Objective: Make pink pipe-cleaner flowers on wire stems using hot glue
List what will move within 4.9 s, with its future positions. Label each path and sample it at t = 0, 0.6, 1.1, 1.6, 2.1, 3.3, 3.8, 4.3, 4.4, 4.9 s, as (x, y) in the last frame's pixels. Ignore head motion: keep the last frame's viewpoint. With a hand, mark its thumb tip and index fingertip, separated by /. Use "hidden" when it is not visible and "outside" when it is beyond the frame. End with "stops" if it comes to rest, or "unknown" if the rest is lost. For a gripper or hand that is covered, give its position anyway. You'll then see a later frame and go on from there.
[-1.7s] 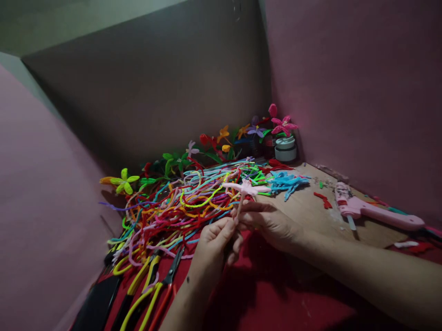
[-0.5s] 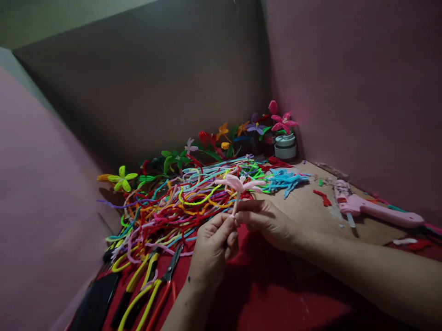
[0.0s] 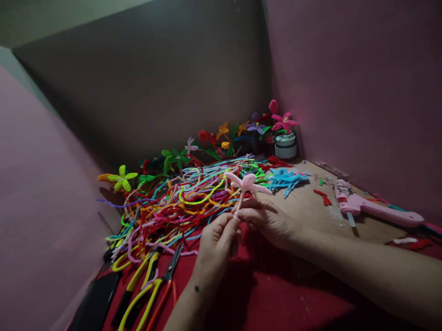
left hand: (239, 220)/(242, 230) (237, 217)/(237, 231) (240, 223)/(241, 235) (237, 225)/(241, 224) (234, 217)/(235, 232) (231, 225)/(239, 230) (238, 219)/(243, 231) (242, 225)/(242, 232) (240, 227)/(241, 226) (236, 219)/(239, 228)
right hand: (240, 214)/(233, 210) (239, 219)/(237, 218) (240, 219)/(236, 220) (239, 216)/(235, 214) (238, 219)/(228, 218) unknown

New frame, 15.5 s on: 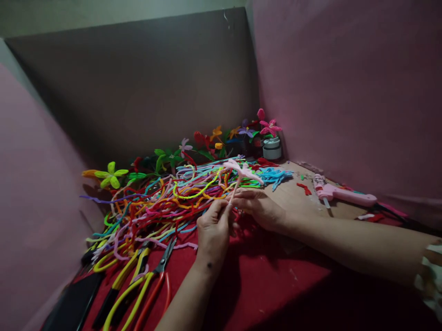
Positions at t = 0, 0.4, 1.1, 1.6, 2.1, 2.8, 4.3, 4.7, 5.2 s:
pale pink pipe-cleaner flower on wire stem: (239, 179) (238, 175) (236, 174) (235, 176) (251, 161) (266, 179) stops
left hand: (233, 205)/(234, 209) (235, 204)/(235, 210) (237, 205)/(234, 207) (237, 211)/(237, 215) (217, 195)/(221, 200) (228, 203)/(229, 210) (229, 189)/(234, 189) (230, 168)/(233, 168) (232, 177)/(234, 176)
right hand: (233, 203)/(232, 206) (234, 202)/(226, 203) (234, 200)/(230, 205) (235, 201)/(228, 204) (245, 181)/(248, 187) (264, 189)/(267, 192) (193, 295)/(190, 289) (189, 281)/(200, 273) (194, 283)/(200, 277)

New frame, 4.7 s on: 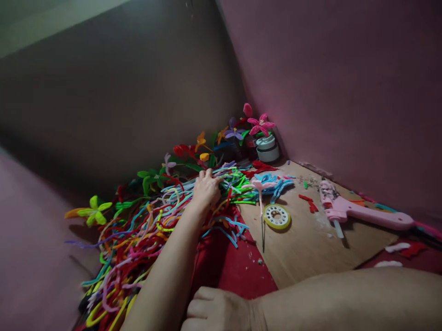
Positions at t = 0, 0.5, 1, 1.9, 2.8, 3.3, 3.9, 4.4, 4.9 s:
left hand: (219, 186)/(224, 182) (224, 194)/(226, 191) (222, 198)/(225, 186) (220, 191)/(221, 188) (221, 191)/(216, 176) (222, 192)/(218, 182) (222, 191)/(225, 182) stops
right hand: outside outside (231, 182)/(232, 178) (235, 176)/(238, 175) (243, 179)/(237, 179) (242, 180)/(234, 179) (235, 178)/(236, 175) (242, 176)/(238, 177) (242, 175)/(239, 176)

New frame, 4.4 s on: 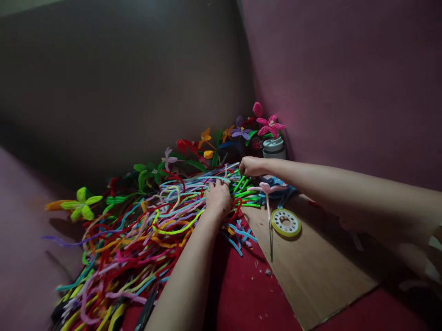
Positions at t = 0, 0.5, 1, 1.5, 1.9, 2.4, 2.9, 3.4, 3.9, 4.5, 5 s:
green pipe cleaner: hidden hidden (236, 183) (236, 183) (241, 178) (226, 105) (187, 228) (163, 265) (163, 265) (183, 243) (198, 227)
green pipe cleaner: hidden hidden hidden hidden hidden hidden hidden (239, 185) (243, 169) (85, 303) (135, 259)
left hand: (226, 192)/(229, 184) (226, 192)/(229, 183) (227, 195)/(228, 191) (230, 187)/(228, 184) (222, 191)/(226, 191) (227, 189)/(226, 186) (239, 219)/(241, 210) (228, 188)/(231, 183) (225, 189)/(230, 188) (201, 207)/(200, 180) (150, 247)/(152, 255)
right hand: (247, 177)/(242, 178) (247, 176)/(244, 177) (251, 173)/(247, 175) (246, 179)/(245, 179) (252, 173)/(252, 171) (269, 75)/(260, 77) (225, 183)/(226, 182) (252, 181)/(247, 180) (258, 136)/(255, 131) (236, 203)/(231, 213) (226, 231)/(217, 221)

